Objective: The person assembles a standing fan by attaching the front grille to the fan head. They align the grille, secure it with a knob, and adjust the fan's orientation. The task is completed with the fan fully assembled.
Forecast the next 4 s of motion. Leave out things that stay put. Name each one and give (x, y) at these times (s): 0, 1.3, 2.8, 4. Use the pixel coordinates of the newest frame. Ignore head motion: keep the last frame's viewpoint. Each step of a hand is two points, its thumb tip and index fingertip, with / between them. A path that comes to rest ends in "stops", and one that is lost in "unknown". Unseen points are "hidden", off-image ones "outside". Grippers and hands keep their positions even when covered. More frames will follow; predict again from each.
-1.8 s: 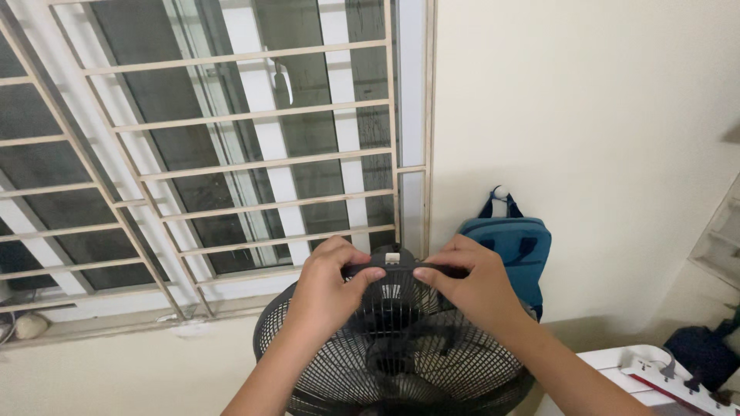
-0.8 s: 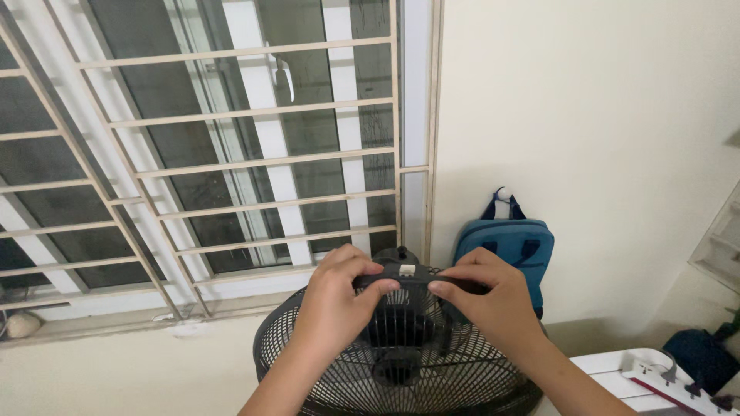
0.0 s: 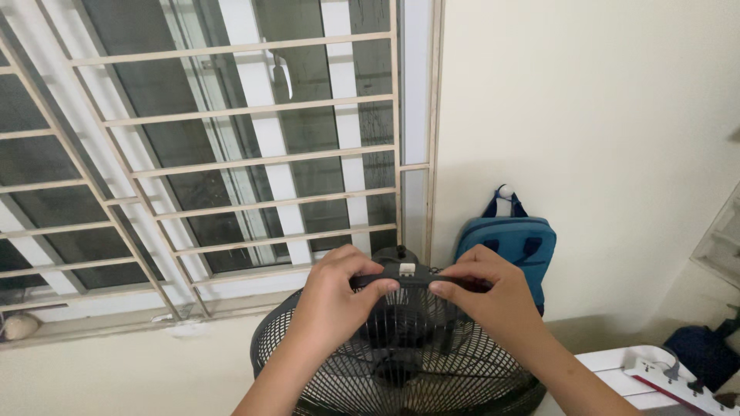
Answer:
left hand: (395, 286)/(378, 276) (402, 289)/(375, 281) (397, 283)/(364, 258) (323, 302)/(314, 278)
right hand: (437, 288)/(441, 283) (437, 292)/(450, 284) (434, 277)/(441, 287) (516, 367)/(520, 299)

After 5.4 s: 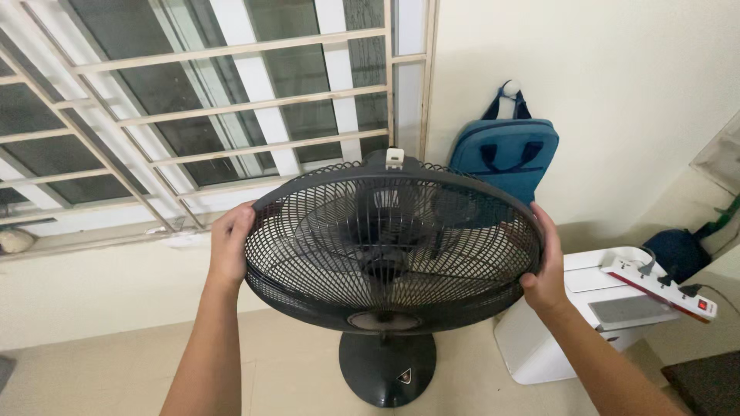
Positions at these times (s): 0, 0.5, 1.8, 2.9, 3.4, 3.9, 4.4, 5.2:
black round front fan grille: (391, 254) (389, 253) (390, 253) (387, 258) (374, 264) (354, 261) (368, 248) (361, 252)
left hand: (250, 209)/(264, 206) (248, 207)/(257, 225) (225, 259)/(260, 242) (259, 292)/(284, 268) (311, 316)/(334, 291) (321, 310)/(343, 285) (317, 308)/(336, 285) (324, 303)/(343, 282)
right hand: (528, 281)/(535, 207) (529, 264)/(518, 224) (562, 237)/(518, 228) (557, 235)/(515, 227) (523, 249)/(500, 190) (505, 245)/(491, 187) (514, 239)/(499, 187) (510, 237)/(498, 194)

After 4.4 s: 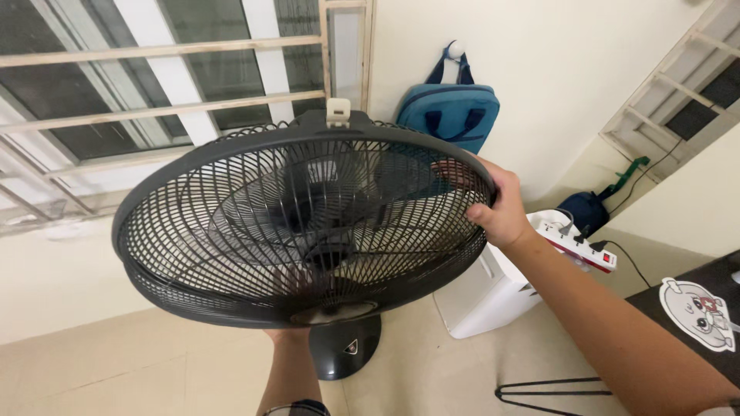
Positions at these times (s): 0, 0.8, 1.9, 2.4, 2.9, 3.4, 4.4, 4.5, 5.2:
black round front fan grille: (308, 229) (300, 234) (287, 226) (296, 229) (285, 229) (309, 227) (336, 257) stops
left hand: (252, 298)/(274, 270) (261, 292)/(281, 265) (344, 269)/(361, 241) (354, 270)/(370, 234) (364, 264)/(386, 231) (326, 301)/(340, 264) (387, 239)/(310, 114) (439, 238)/(387, 87) (478, 260)/(428, 159)
right hand: (473, 212)/(452, 154) (470, 210)/(450, 161) (464, 214)/(447, 159) (463, 215)/(443, 160) (460, 214)/(442, 161) (466, 215)/(448, 157) (485, 208)/(467, 165) (485, 207)/(468, 166) (491, 239)/(493, 194)

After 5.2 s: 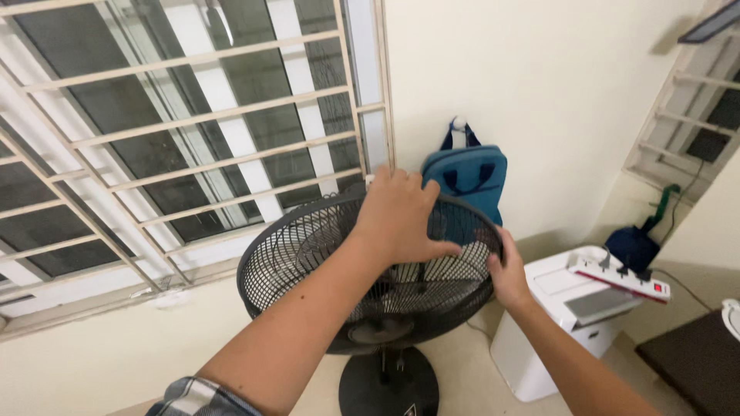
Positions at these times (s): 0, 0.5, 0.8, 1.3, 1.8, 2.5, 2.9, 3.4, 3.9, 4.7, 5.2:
left hand: (459, 255)/(420, 196) (445, 274)/(432, 203) (443, 268)/(427, 212) (442, 264)/(435, 205) (443, 266)/(437, 206) (454, 259)/(442, 204) (453, 261)/(439, 207) (452, 218)/(418, 189) (335, 238)/(274, 219) (224, 279)/(250, 267) (222, 306)/(254, 282)
right hand: (488, 256)/(491, 225) (470, 300)/(482, 230) (467, 296)/(474, 229) (466, 292)/(467, 230) (505, 258)/(482, 243) (507, 251)/(478, 242) (512, 251)/(482, 240) (515, 250)/(483, 242) (518, 256)/(481, 242) (522, 248)/(484, 234) (520, 247)/(486, 235)

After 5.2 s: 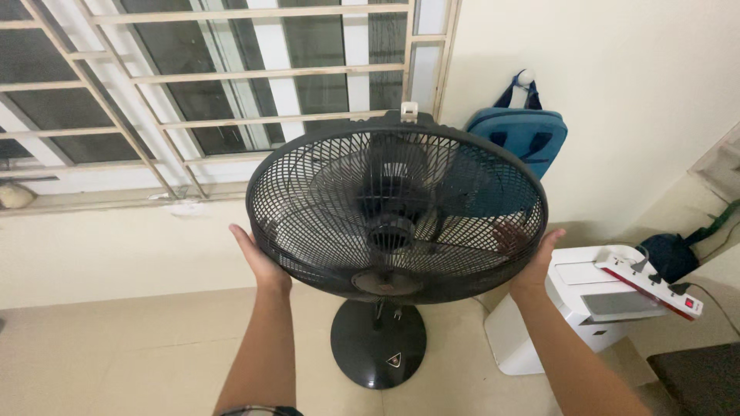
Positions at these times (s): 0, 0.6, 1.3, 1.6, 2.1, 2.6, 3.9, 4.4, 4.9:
black round front fan grille: (397, 216) (389, 217) (388, 208) (393, 208) (390, 204) (390, 198) (397, 212) stops
left hand: (231, 233)/(267, 215) (321, 296)/(344, 269) (339, 286)/(359, 269) (337, 281)/(358, 262) (338, 282)/(354, 259) (340, 281)/(359, 257) (234, 220)/(258, 214) (235, 221)/(260, 211) (234, 219)/(263, 207)
right hand: (564, 231)/(524, 212) (562, 227)/(523, 216) (561, 224)/(531, 207) (562, 224)/(531, 206) (562, 219)/(526, 203) (563, 215)/(516, 205) (538, 259)/(504, 236) (531, 251)/(499, 226) (520, 244)/(490, 224)

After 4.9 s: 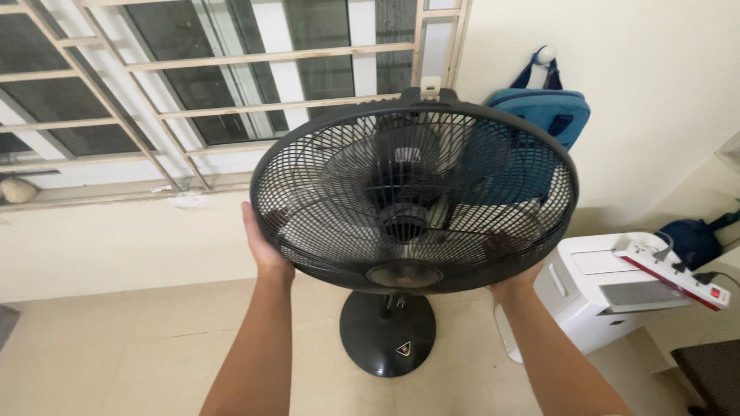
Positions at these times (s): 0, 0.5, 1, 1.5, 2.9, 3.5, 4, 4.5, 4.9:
black round front fan grille: (413, 199) (427, 189) (420, 198) (422, 207) (425, 222) (423, 231) stops
left hand: (241, 210)/(270, 196) (255, 218)/(283, 209) (249, 228)/(279, 215) (253, 180)/(275, 179) (435, 202)/(411, 107) (454, 98)/(424, 120) (452, 91)/(432, 115) (458, 93)/(435, 112) (458, 96)/(431, 129)
right hand: (546, 232)/(512, 210) (541, 246)/(510, 226) (534, 244)/(510, 220) (601, 209)/(553, 189) (477, 216)/(480, 110) (466, 219)/(472, 118) stops

